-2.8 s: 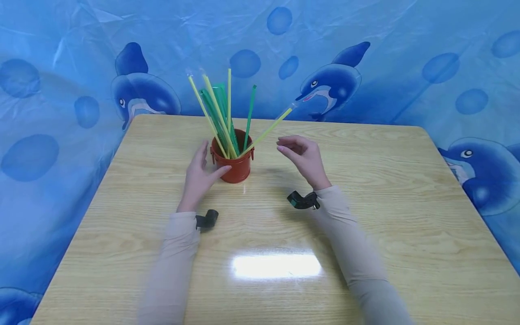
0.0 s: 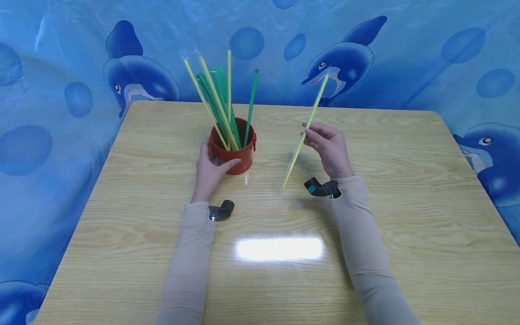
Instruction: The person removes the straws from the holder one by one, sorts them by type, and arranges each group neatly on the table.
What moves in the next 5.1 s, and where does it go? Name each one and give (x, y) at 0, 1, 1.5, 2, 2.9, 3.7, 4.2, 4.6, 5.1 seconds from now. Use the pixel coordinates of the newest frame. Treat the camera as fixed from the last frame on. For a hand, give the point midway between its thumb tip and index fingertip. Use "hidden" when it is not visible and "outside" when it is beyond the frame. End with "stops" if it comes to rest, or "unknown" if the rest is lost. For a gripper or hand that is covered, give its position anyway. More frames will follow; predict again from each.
yellow wrapped straw: (306, 133) (269, 163) (269, 166) stops
right hand: (309, 128) (273, 156) (273, 158) (273, 159) (273, 159) (274, 158) (272, 151) (264, 138) (243, 127)

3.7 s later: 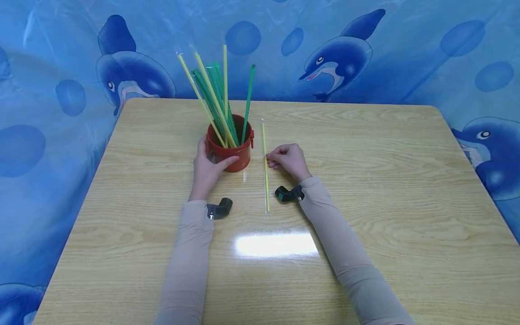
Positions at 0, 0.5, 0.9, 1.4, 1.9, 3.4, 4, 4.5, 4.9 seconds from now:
yellow wrapped straw: (218, 105) (218, 105) (218, 105) (218, 105) (218, 105) (221, 102) (231, 99) (251, 87) (269, 86)
right hand: (272, 155) (270, 148) (262, 135) (240, 124) (227, 119) (227, 118) (233, 117) (249, 107) (262, 103)

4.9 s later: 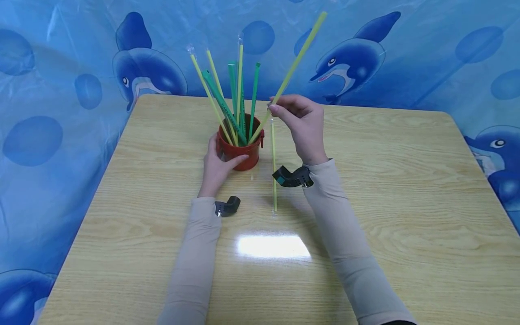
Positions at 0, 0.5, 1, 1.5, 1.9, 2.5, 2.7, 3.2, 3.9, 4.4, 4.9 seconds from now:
yellow wrapped straw: (283, 87) (306, 96) (323, 102) (314, 114) (299, 132) (285, 159) (283, 161) (281, 164) stops
right hand: (276, 103) (291, 111) (309, 115) (307, 131) (299, 144) (288, 160) (287, 160) (285, 161) stops

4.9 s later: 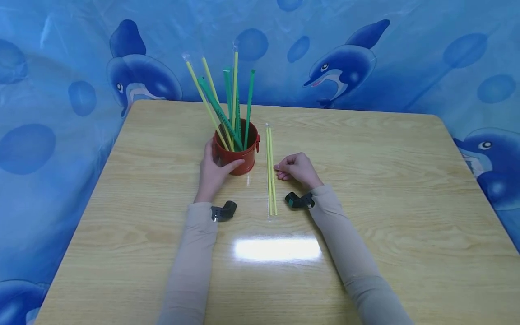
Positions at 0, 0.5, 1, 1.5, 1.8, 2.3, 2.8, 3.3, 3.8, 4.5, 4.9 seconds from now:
yellow wrapped straw: (234, 99) (234, 99) (234, 99) (234, 99) (234, 99) (231, 99) (228, 99) (243, 89) (253, 91) (278, 84) (297, 85)
right hand: (280, 168) (280, 167) (279, 156) (262, 128) (248, 116) (235, 111) (232, 113) (242, 102) (253, 98) (274, 91) (290, 95)

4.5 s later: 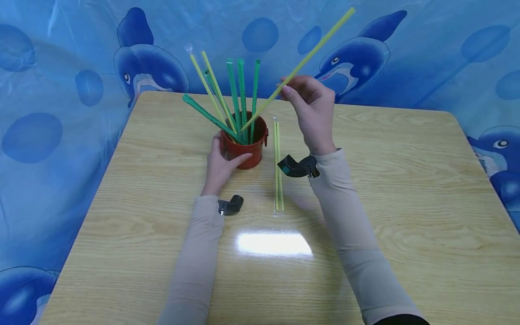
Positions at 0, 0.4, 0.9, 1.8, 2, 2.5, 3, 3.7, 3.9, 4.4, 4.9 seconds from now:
yellow wrapped straw: (291, 77) (312, 78) (327, 87) (312, 122) (305, 134) (294, 151) (291, 159) (286, 162) stops
right hand: (287, 84) (304, 88) (319, 99) (311, 127) (307, 136) (298, 148) (295, 155) (290, 158) stops

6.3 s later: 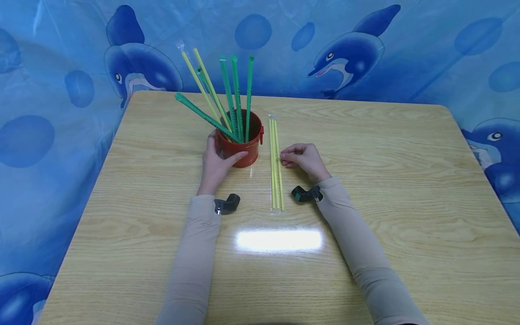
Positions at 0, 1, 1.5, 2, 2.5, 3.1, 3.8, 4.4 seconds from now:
yellow wrapped straw: (279, 162) (281, 202) stops
right hand: (286, 154) (269, 125) (251, 114) (229, 106) (228, 112) (231, 109) stops

